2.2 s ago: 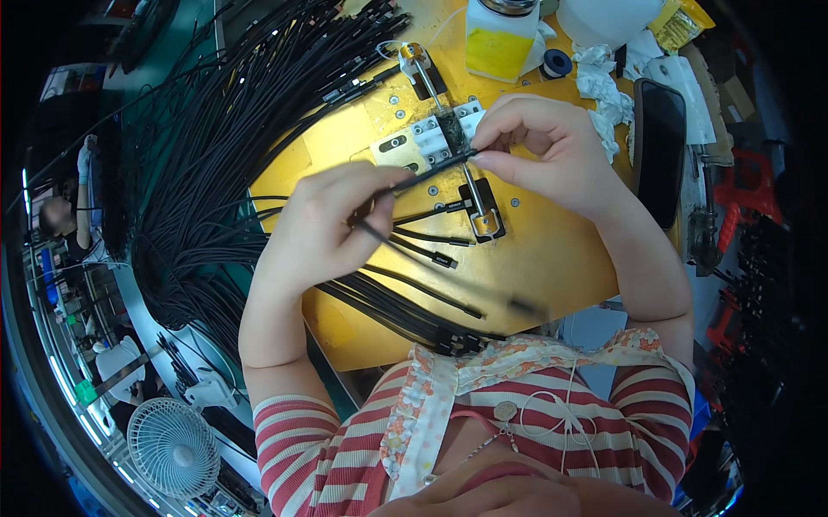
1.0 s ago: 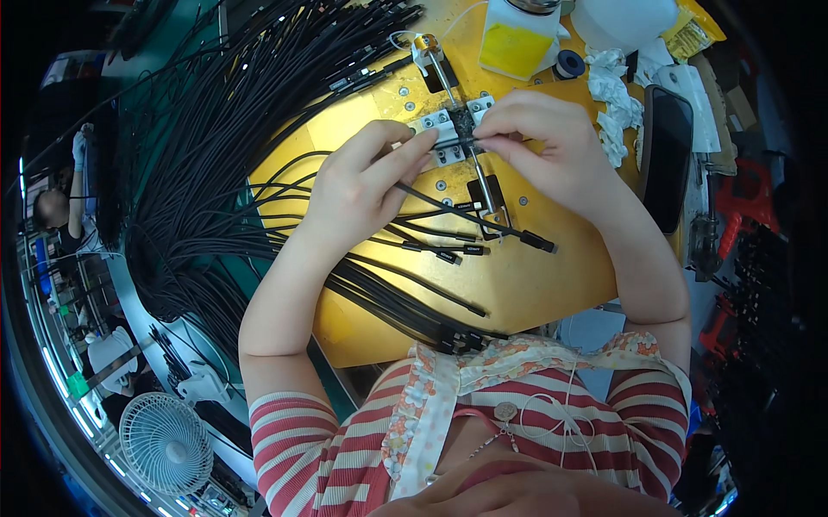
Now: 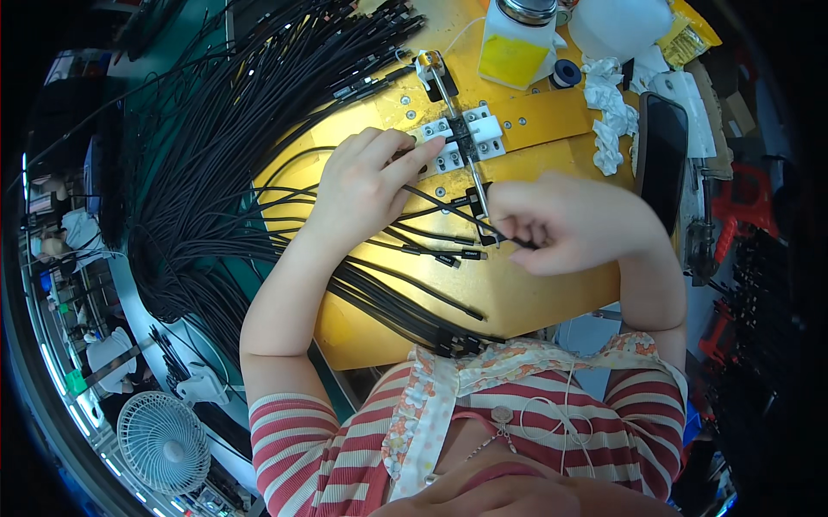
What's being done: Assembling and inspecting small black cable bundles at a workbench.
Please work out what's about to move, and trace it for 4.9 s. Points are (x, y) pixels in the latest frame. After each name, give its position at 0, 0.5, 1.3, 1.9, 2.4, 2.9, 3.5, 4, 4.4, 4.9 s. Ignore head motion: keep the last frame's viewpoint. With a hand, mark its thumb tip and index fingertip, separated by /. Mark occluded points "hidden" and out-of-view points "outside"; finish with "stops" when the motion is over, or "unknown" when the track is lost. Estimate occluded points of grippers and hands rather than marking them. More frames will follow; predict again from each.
black cable with connector: (450, 140) (421, 241) (421, 241) (421, 241) (421, 241) (421, 241) hidden hidden hidden hidden
black cable with connector: (453, 209) (466, 145) (452, 137) (452, 139) (450, 133) (439, 397) hidden hidden hidden hidden
long black cable: hidden hidden hidden hidden hidden hidden (424, 269) (467, 263) (497, 297) (474, 309)
left hand: (401, 175)/(440, 144) (387, 182)/(402, 157) (407, 171)/(442, 135) (399, 173)/(440, 138) (412, 161)/(440, 130) (419, 404)/(425, 391) (384, 249)/(376, 240) (359, 242)/(350, 231) (320, 240)/(312, 229) (326, 237)/(317, 230)
right hand: (515, 258)/(514, 226) (571, 123)/(524, 113) (479, 138)/(480, 131) (485, 147)/(484, 139) (484, 148)/(489, 144) (490, 259)/(486, 255) (470, 291)/(468, 287) (573, 294)/(576, 293) unknown

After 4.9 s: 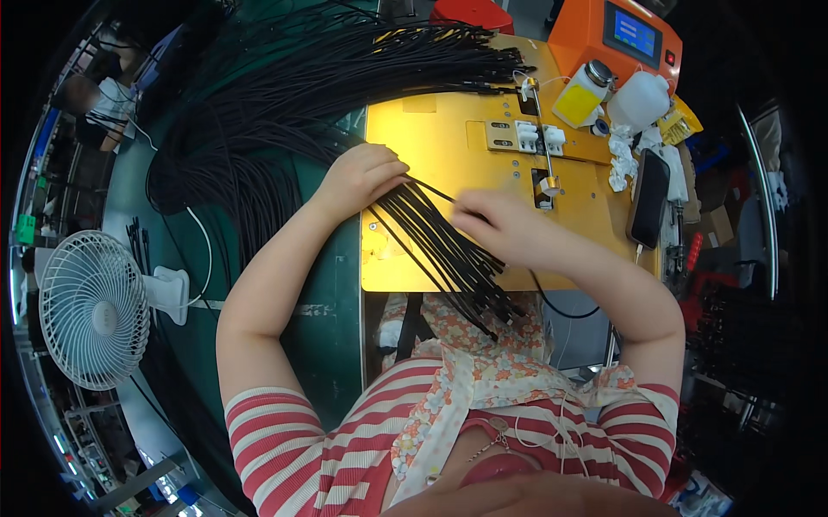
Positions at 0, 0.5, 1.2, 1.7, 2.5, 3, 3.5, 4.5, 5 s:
long black cable: (517, 256) (538, 227) (628, 310) (631, 289) (464, 177) (527, 140) (531, 136) (526, 145) (505, 137)
left hand: (401, 176)/(399, 166) (378, 164)/(379, 155) (623, 255)/(667, 238) (703, 204)/(685, 227) (430, 180)/(435, 110) (524, 159)/(525, 147) (496, 146)/(529, 131) (481, 158)/(519, 144) (474, 151)/(489, 133)
right hand: (453, 226)/(454, 224) (749, 406)/(746, 405) (639, 297)/(629, 293) unknown

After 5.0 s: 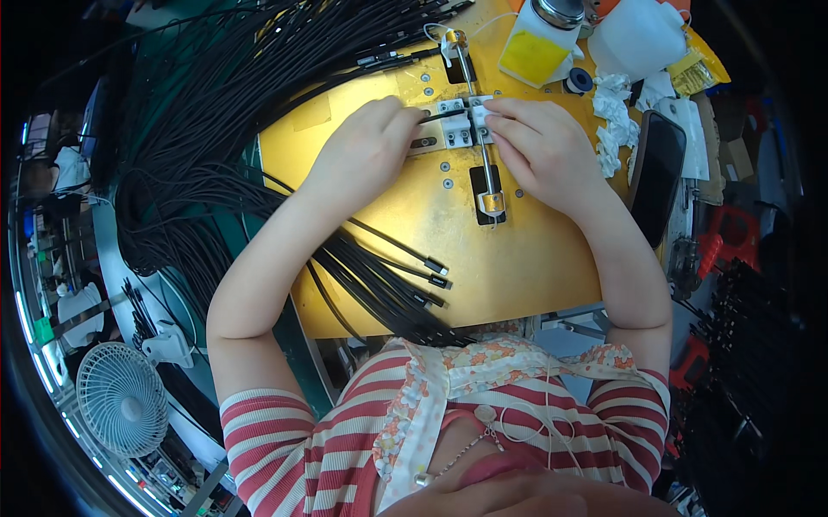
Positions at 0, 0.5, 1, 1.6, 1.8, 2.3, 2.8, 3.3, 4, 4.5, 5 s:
small bunch of black cables: hidden (352, 63) (328, 45) (283, 60) (428, 143) (465, 126) (451, 160) (439, 147) (436, 147) (433, 146) (419, 145)
left hand: (407, 141)/(418, 118) (338, 116)/(343, 67) (318, 57)/(307, 27) (285, 67)/(278, 38) (403, 139)/(413, 115) (439, 130)/(436, 122) (460, 157)/(461, 148) (445, 133)/(470, 110) (422, 132)/(464, 106) (418, 134)/(463, 106) (411, 129)/(446, 98)
right hand: (499, 139)/(492, 123) (500, 131)/(505, 126) (499, 134)/(504, 128) (481, 164)/(482, 109) (560, 235)/(546, 104) (554, 199)/(552, 146) (481, 214)/(459, 149) (501, 130)/(496, 118) (500, 110)/(496, 106) stops

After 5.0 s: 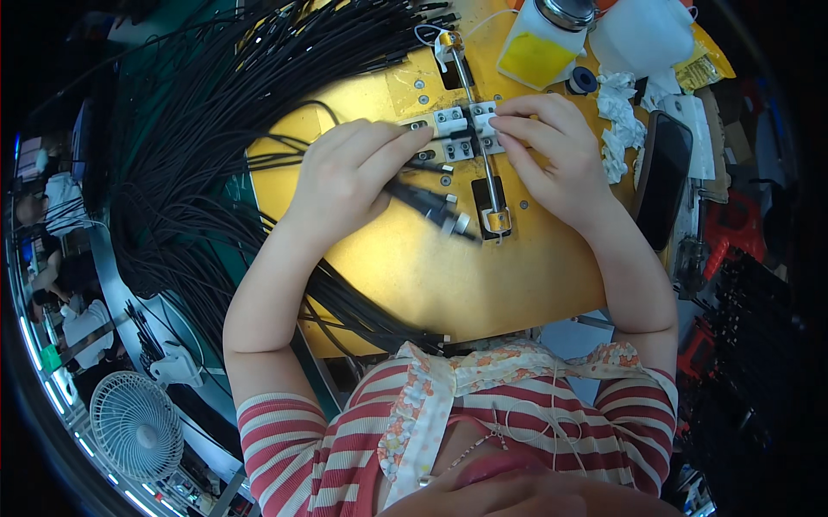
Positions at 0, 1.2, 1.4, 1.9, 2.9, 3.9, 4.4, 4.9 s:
small bunch of black cables: (399, 189) (425, 184) (424, 183) (429, 183) (432, 176) (425, 171) (403, 226) (428, 186)
left hand: (389, 166)/(430, 126) (419, 161)/(458, 128) (415, 159)/(455, 130) (427, 164)/(455, 133) (398, 162)/(459, 131) (401, 166)/(455, 130) (384, 226)/(440, 191) (415, 161)/(460, 126)
right hand: (505, 139)/(499, 126) (499, 130)/(498, 121) (501, 134)/(499, 124) (480, 188)/(476, 176) (502, 127)/(501, 124) (504, 173)/(507, 163) (509, 193)/(508, 183) (494, 126)/(494, 118)

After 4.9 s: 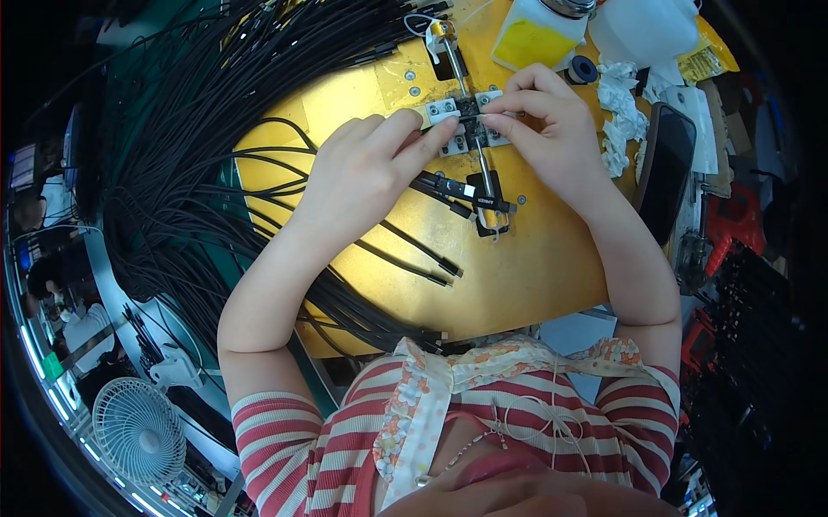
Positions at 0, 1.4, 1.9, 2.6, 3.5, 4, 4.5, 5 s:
small bunch of black cables: (420, 182) (408, 186) (425, 206) (409, 189) (406, 195) (398, 207) stops
left hand: (407, 156)/(453, 119) (392, 173)/(433, 134) (426, 189)/(435, 166) (414, 153)/(450, 122) (413, 154)/(443, 123) (430, 151)/(448, 121) (410, 154)/(447, 126) (405, 152)/(446, 124)
right hand: (489, 119)/(489, 109) (497, 171)/(497, 156) (479, 191)/(475, 181) (497, 129)/(497, 120) (494, 154)/(486, 142) (493, 129)/(491, 118) (491, 127)/(491, 119) (498, 139)/(497, 125)

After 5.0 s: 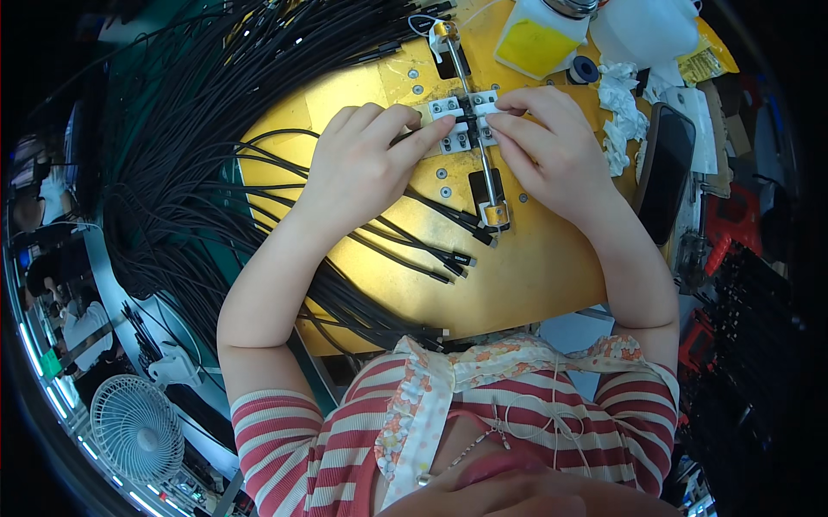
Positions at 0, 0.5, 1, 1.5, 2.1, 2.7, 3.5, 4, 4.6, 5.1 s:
small bunch of black cables: (404, 207) (397, 224) (370, 290) stops
small bunch of black cables: hidden (332, 63) (302, 62) (224, 84) (387, 146) (420, 177) (426, 172) (427, 172) (433, 166) (435, 167)
left hand: (407, 150)/(448, 123) (403, 177)/(399, 165) (299, 90)/(295, 75) (241, 83)/(191, 74) (396, 124)/(394, 95) (411, 155)/(444, 121) (422, 153)/(453, 121) (417, 160)/(445, 127) (412, 149)/(454, 121) (418, 155)/(456, 120)
right hand: (500, 138)/(499, 124) (505, 131)/(507, 122) (504, 127)/(508, 119) (504, 128)/(509, 122) (544, 188)/(549, 156) (499, 133)/(497, 120) (482, 150)/(479, 133) (512, 152)/(506, 140) (494, 124)/(491, 115) (501, 130)/(500, 118)

